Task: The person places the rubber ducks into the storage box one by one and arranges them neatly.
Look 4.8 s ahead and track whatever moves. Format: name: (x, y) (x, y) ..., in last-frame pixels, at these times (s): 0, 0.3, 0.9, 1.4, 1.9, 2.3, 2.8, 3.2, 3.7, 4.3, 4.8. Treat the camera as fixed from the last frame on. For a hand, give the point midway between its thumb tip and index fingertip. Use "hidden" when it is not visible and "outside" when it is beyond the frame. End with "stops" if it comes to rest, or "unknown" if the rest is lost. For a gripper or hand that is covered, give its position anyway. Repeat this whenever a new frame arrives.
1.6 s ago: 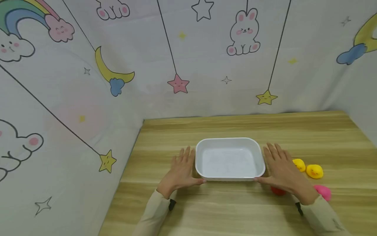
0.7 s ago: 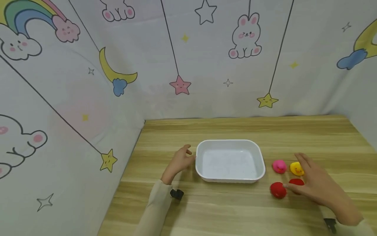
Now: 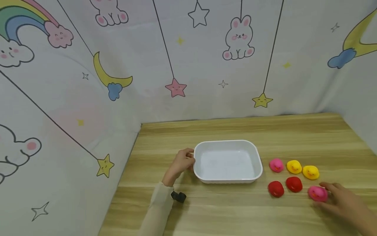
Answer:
pink rubber duck: (318, 193) (317, 193) (301, 175) (265, 161) (244, 155) (226, 151) (212, 150) (206, 153) (206, 159) stops
right hand: (310, 191) (307, 190) (293, 175) (259, 161) (240, 155) (221, 152) (207, 151) (203, 155) (204, 158) (210, 155) (222, 152)

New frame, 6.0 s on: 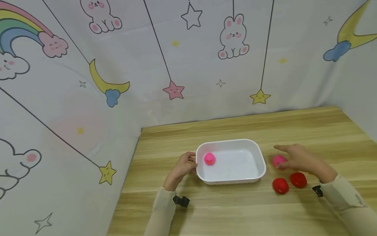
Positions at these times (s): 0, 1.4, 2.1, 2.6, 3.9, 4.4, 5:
pink rubber duck: (279, 161) (277, 158) (258, 147) (241, 143) (223, 154) (225, 158) (227, 158)
right hand: (270, 156) (270, 155) (254, 145) (237, 142) (216, 153) (220, 157) (221, 149)

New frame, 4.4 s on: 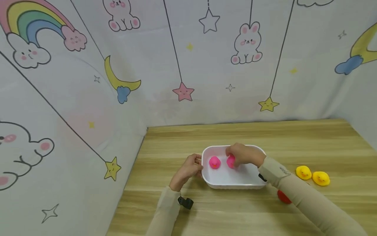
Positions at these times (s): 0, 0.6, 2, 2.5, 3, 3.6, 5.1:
right hand: (226, 160) (228, 153) (276, 142) (297, 147) (301, 158) (300, 165) (299, 162)

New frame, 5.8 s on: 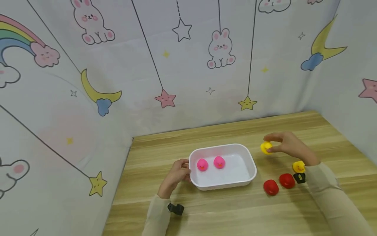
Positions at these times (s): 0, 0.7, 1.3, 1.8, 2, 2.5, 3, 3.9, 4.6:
yellow rubber duck: (266, 147) (248, 146) (235, 153) (234, 159) stops
right hand: (260, 144) (242, 143) (229, 150) (226, 156) (226, 157) (228, 157) (236, 150) (265, 151) (291, 159)

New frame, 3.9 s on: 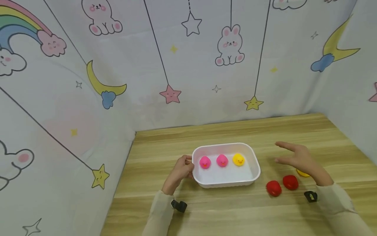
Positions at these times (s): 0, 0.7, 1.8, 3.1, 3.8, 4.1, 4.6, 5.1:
yellow rubber duck: (303, 172) (303, 172) (298, 164) (258, 152) (221, 162) (215, 166) (208, 174) (206, 176)
right hand: (270, 152) (296, 162) (290, 160) (251, 151) (214, 161) (208, 166) (202, 173) (201, 174)

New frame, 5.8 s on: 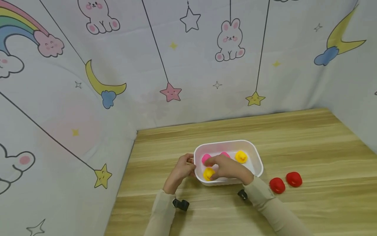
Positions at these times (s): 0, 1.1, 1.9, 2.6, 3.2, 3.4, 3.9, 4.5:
red rubber duck: (277, 186) (277, 186) (277, 186) (277, 186) (279, 184) (278, 184) (278, 180) (275, 173)
right hand: (204, 171) (224, 163) (249, 164) (265, 174) (269, 180) (269, 180) (268, 177) (266, 169)

